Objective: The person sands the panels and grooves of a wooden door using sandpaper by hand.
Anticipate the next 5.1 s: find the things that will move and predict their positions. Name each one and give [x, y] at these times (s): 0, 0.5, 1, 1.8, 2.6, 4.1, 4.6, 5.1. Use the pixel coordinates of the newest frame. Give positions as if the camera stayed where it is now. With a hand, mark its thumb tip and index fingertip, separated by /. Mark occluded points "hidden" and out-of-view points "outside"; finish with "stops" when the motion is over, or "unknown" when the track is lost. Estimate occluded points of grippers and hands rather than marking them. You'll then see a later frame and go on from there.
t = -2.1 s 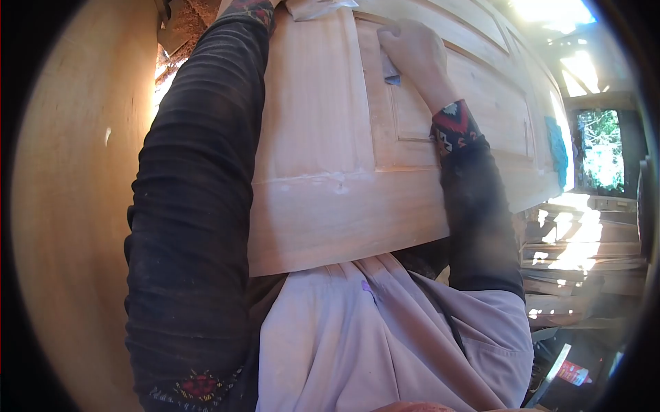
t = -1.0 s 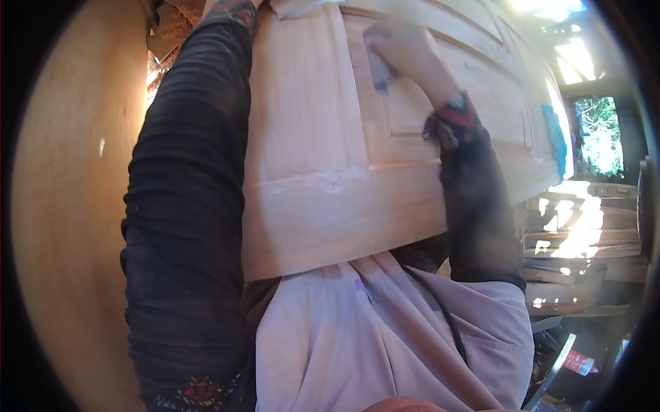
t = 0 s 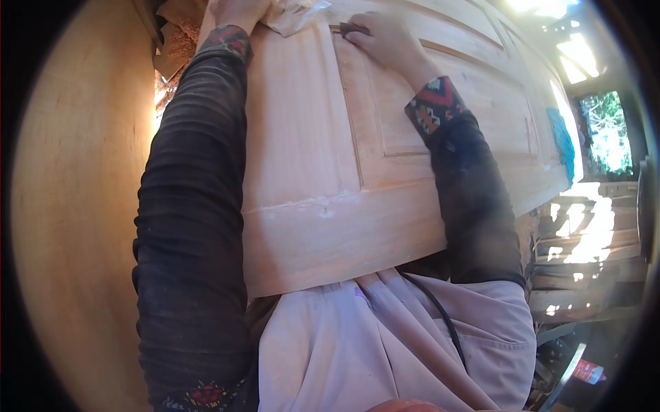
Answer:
folded piece of sandpaper: [354, 30] [409, 157] [409, 156] [409, 153] [430, 155] hidden hidden [370, 171]
right hand: [352, 35]/[355, 29] [404, 151]/[407, 140] unknown

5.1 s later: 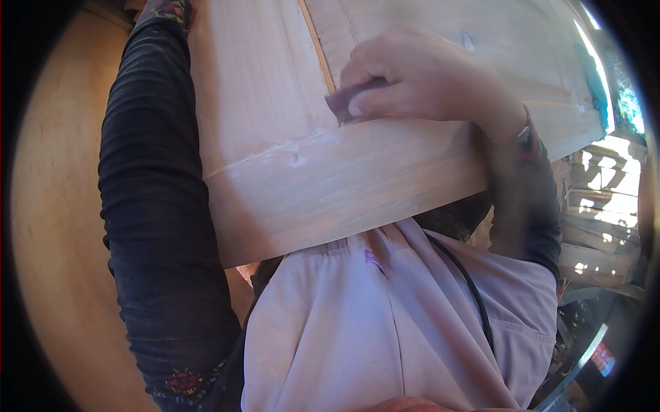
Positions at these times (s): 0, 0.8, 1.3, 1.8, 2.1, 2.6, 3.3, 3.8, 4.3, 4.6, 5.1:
folded piece of sandpaper: [349, 100] [393, 123] [333, 86] [326, 132] [319, 130] [318, 119] [322, 103] [352, 53] [403, 39] [431, 43] [417, 58]
right hand: [358, 98]/[352, 81] [355, 76]/[364, 79] [349, 101]/[346, 96] [342, 121]/[341, 110] [335, 111]/[337, 102] [330, 103]/[331, 99] [328, 73]/[325, 69] [357, 45]/[347, 38] [376, 25]/[390, 21] [409, 31]/[426, 27] [406, 65]/[413, 44]

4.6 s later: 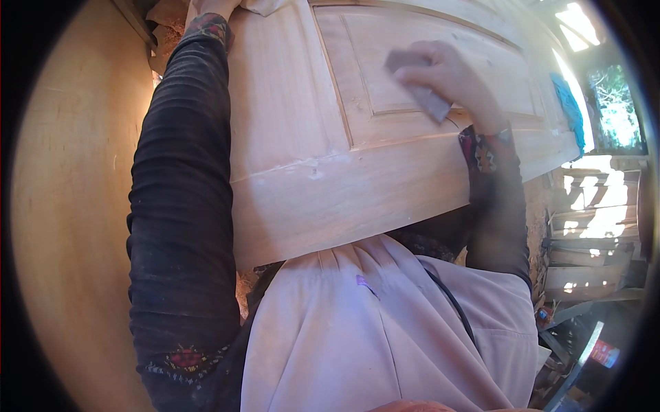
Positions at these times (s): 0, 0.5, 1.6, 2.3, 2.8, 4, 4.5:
folded piece of sandpaper: [418, 85] [409, 99] [421, 108] [427, 106] [490, 114] [479, 115] [453, 116]
right hand: [402, 76]/[414, 73] [399, 103]/[405, 86] [399, 108]/[417, 94] [402, 107]/[411, 93] [474, 110]/[480, 106] [465, 114]/[471, 111] [450, 116]/[455, 109]

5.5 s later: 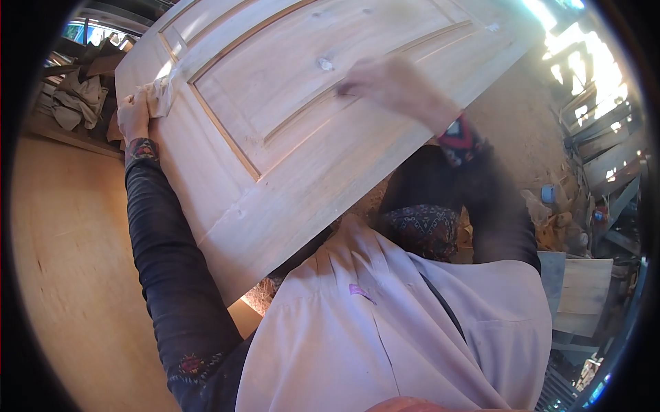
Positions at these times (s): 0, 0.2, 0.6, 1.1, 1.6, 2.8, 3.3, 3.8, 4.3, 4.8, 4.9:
folded piece of sandpaper: [345, 90] [384, 52] [284, 129] [276, 135] [302, 112] [366, 77] [366, 77] [366, 77] [416, 44] [485, 22] [483, 22]
right hand: [361, 80]/[355, 77] [385, 61]/[382, 57] [302, 137]/[298, 138] [294, 141]/[297, 136] [324, 119]/[319, 113] [288, 136]/[301, 131] [309, 107]/[318, 106] [491, 73]/[493, 62] [420, 50]/[416, 47] [484, 22]/[485, 18] [481, 24]/[481, 20]

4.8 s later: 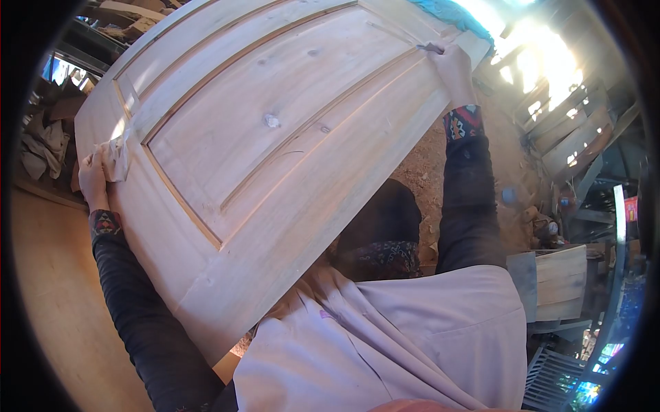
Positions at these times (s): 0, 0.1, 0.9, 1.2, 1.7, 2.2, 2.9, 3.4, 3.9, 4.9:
folded piece of sandpaper: [431, 48] [429, 49] [410, 56] [427, 40] [391, 61] [375, 64] [358, 80] [374, 72] [374, 76] [450, 89]
left hand: [97, 147]/[97, 153] [97, 148]/[97, 153] [98, 150]/[97, 157] [98, 150]/[98, 156] [98, 148]/[97, 156] [98, 148]/[97, 156] [98, 146]/[97, 155] [98, 145]/[98, 154] [99, 145]/[97, 153] [281, 141]/[265, 102]
right hand: [430, 48]/[432, 42] [427, 50]/[427, 46] [406, 59]/[406, 57] [417, 44]/[419, 42] [394, 61]/[392, 59] [375, 70]/[375, 68] [360, 79]/[361, 76] [364, 79]/[366, 77] [359, 82]/[363, 81] [461, 78]/[451, 78]

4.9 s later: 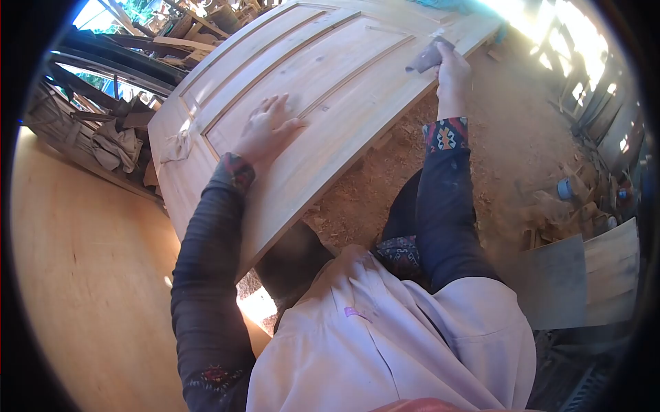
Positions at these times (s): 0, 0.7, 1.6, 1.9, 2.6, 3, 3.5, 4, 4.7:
folded piece of sandpaper: [428, 57] [411, 83] [399, 41] [414, 32] [409, 37] [388, 49] [357, 70] [390, 48] [357, 65]
left hand: [292, 120]/[281, 96] [302, 113]/[285, 94] [397, 44]/[387, 40] [413, 35]/[400, 29] [407, 40]/[393, 36] [389, 51]/[374, 48] [361, 71]/[345, 69] [389, 53]/[373, 50] [362, 52]/[349, 59]
right hand: [438, 45]/[434, 50] [417, 70]/[418, 74] [434, 47]/[446, 39] stops

